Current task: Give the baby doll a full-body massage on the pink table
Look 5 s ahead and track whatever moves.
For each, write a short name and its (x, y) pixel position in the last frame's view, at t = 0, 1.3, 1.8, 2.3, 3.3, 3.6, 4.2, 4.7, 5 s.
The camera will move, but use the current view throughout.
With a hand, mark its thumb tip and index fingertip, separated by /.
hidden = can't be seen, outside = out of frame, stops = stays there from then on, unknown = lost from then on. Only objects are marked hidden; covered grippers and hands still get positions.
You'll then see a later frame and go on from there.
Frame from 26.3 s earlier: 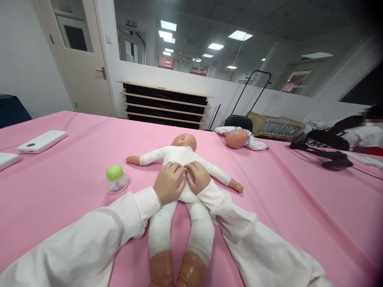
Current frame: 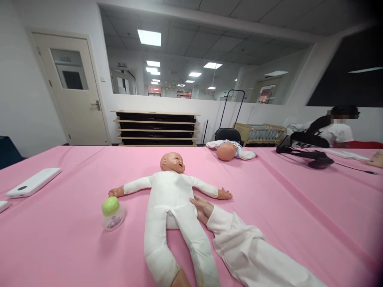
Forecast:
small clear bottle with green cap: (113, 214) (113, 214) (113, 214) (113, 214) (113, 210) (113, 211) (131, 217) (116, 205) (118, 208)
right hand: (190, 198)/(184, 192) (193, 199)/(196, 194) (194, 198)/(195, 197) (197, 198)/(198, 189) (151, 209)/(140, 214) (154, 203)/(140, 212) (157, 196)/(136, 213) (156, 197)/(137, 214) (156, 199)/(138, 214)

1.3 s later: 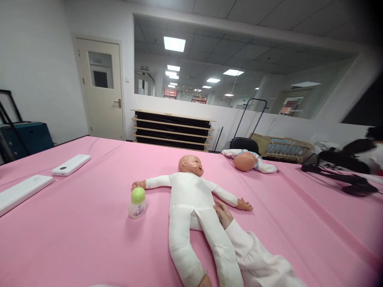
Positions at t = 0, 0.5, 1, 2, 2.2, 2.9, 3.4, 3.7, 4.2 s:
small clear bottle with green cap: (138, 203) (138, 203) (138, 203) (139, 201) (138, 202) (158, 209) (145, 196) (144, 200) (147, 199)
right hand: (212, 204)/(214, 200) (213, 204)/(213, 203) (220, 203)/(220, 195) (177, 205)/(165, 209) (180, 201)/(164, 207) (182, 194)/(161, 207) (182, 195)/(161, 208) (182, 197)/(162, 208) (187, 190)/(166, 203)

